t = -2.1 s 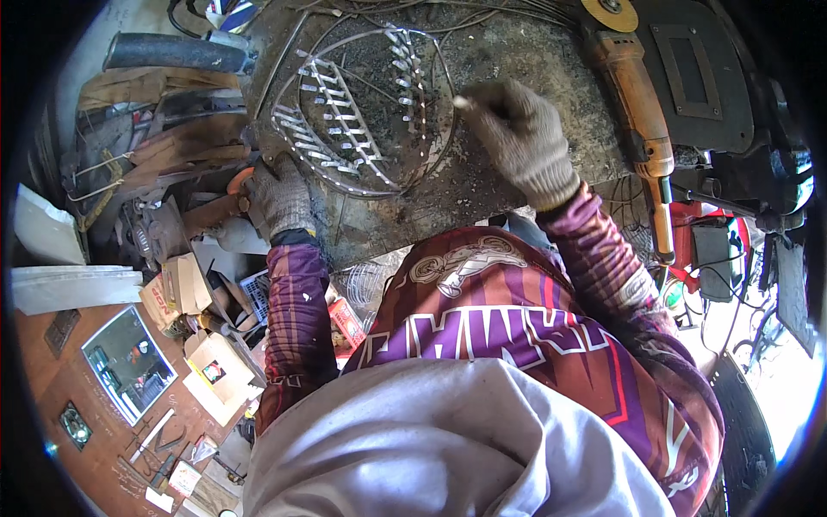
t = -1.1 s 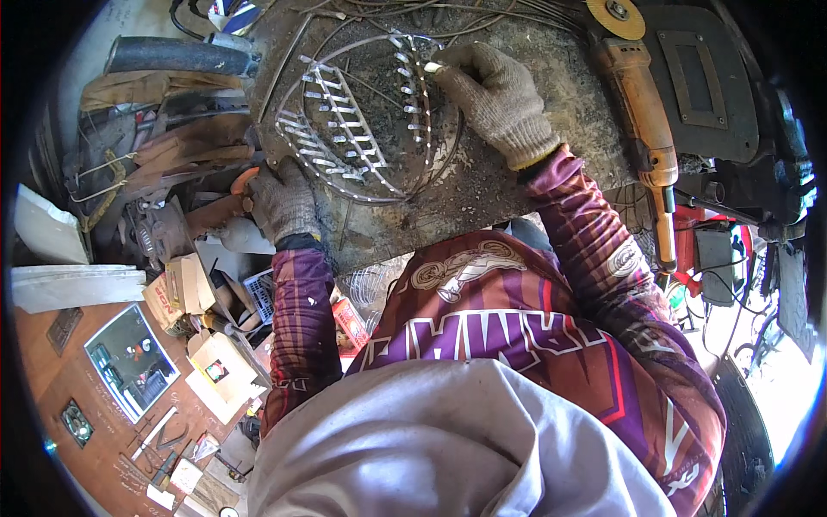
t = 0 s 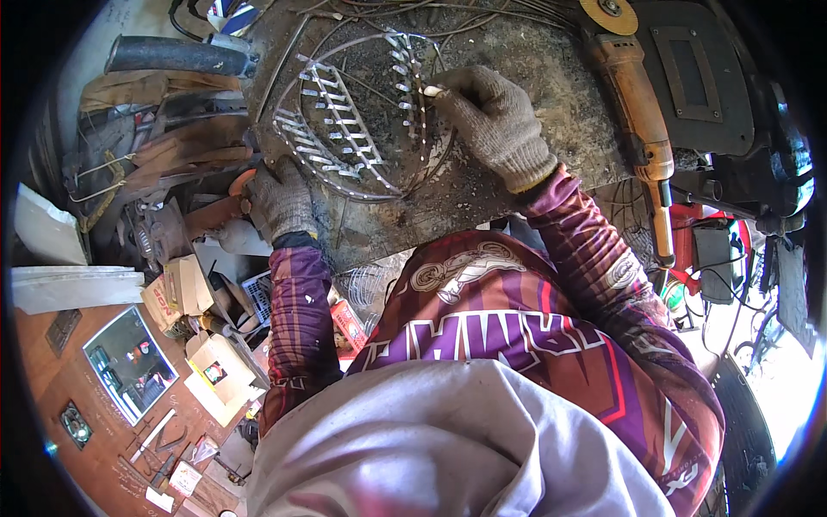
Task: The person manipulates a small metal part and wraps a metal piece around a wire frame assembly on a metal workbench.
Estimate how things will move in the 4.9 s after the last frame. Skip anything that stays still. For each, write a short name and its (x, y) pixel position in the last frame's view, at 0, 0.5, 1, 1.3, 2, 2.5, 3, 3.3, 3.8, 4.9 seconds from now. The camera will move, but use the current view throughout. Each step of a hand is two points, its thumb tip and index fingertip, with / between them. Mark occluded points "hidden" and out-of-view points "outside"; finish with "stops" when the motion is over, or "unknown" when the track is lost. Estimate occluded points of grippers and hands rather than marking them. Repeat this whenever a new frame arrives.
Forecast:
small white chalk piece: (432, 90) (433, 103) (436, 106) (436, 109) (433, 139) (429, 160) (424, 177) (422, 176) (430, 175) (543, 106)
right hand: (436, 98)/(440, 88) (438, 111)/(439, 100) (437, 115)/(442, 104) (440, 117)/(441, 105) (446, 145)/(438, 132) (445, 164)/(435, 150) (440, 185)/(431, 170) (436, 185)/(426, 168) (440, 183)/(437, 168) (547, 122)/(550, 108)

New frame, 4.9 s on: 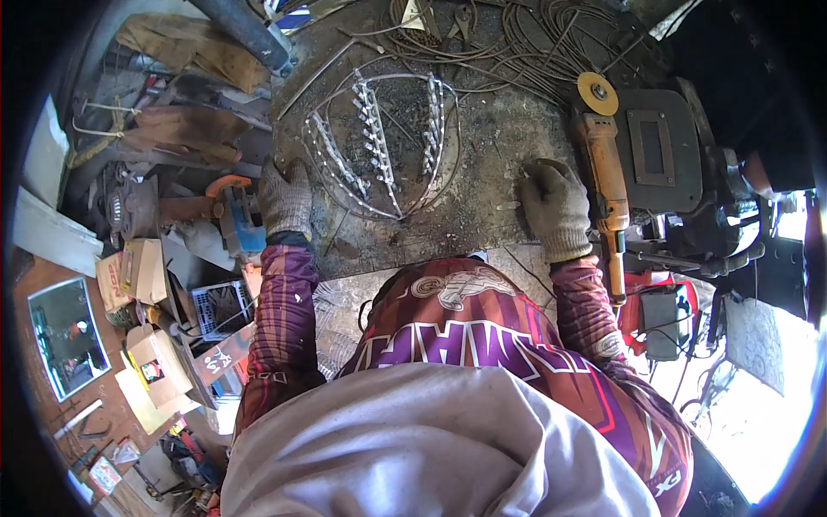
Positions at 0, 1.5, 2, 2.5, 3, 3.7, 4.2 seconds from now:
left hand: (295, 162)/(271, 160) (305, 162)/(286, 158) (298, 168)/(279, 151) (377, 42)/(384, 23) (381, 35)/(387, 32) outside (259, 4)/outside
right hand: (528, 180)/(532, 169) (505, 215)/(507, 198) (498, 194)/(510, 172) (482, 194)/(498, 172) (482, 198)/(494, 182) stops

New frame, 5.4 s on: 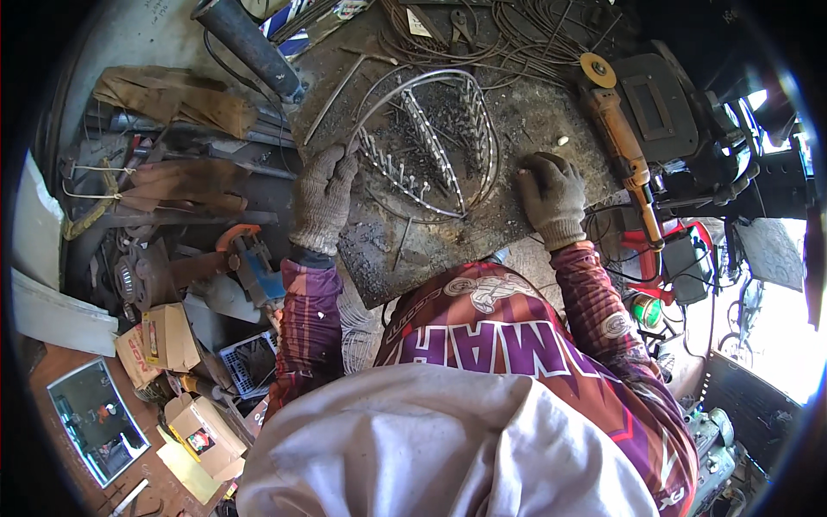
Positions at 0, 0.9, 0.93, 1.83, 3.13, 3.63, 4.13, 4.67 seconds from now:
curved silver metal rod: (428, 76) (421, 89) (421, 89) (416, 99) stops
left hand: (347, 161)/(345, 148) (287, 171)/(282, 161) (291, 172)/(285, 161) (354, 171)/(344, 158) (335, 182)/(328, 167) (351, 178)/(337, 169) stops
right hand: (524, 176)/(527, 162) (524, 175)/(527, 161) (525, 175)/(527, 162) (484, 114)/(483, 102) (507, 102)/(505, 93) (499, 111)/(498, 99) (481, 114)/(483, 103) (482, 111)/(486, 103)

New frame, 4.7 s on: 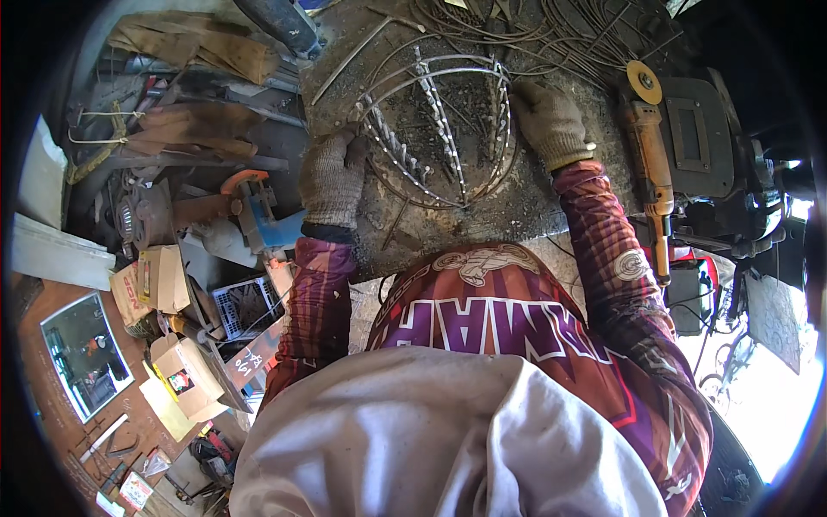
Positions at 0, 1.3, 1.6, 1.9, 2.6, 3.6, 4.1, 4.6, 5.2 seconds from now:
curved silver metal rod: (435, 72) (480, 145) (506, 185) (520, 394) (437, 64) (432, 80) stops
left hand: (361, 141)/(350, 132) (377, 199)/(396, 186) (373, 254)/(398, 240) (324, 436)/(375, 401) (356, 119)/(354, 99) (328, 158)/(318, 136) (344, 145)/(325, 127) (340, 142)/(332, 129) (348, 138)/(337, 124)
right hand: (509, 96)/(516, 88) (587, 199)/(546, 181) (616, 224)/(572, 245) (638, 410)/(608, 399) (525, 90)/(516, 72) (541, 94)/(540, 75) (544, 89)/(543, 74) (514, 88)/(511, 74) (517, 88)/(516, 77)

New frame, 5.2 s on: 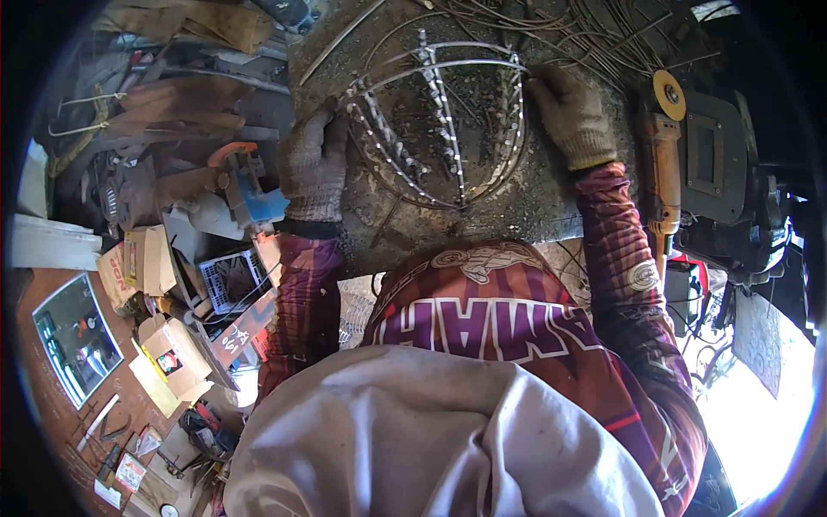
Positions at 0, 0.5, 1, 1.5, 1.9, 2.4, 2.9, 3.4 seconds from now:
left hand: (340, 120)/(328, 104) (325, 133)/(315, 108) (340, 110)/(331, 88) (405, 85)/(408, 60) stops
right hand: (531, 81)/(531, 68) (563, 84)/(562, 66) (570, 90)/(570, 74) (557, 90)/(560, 78) stops

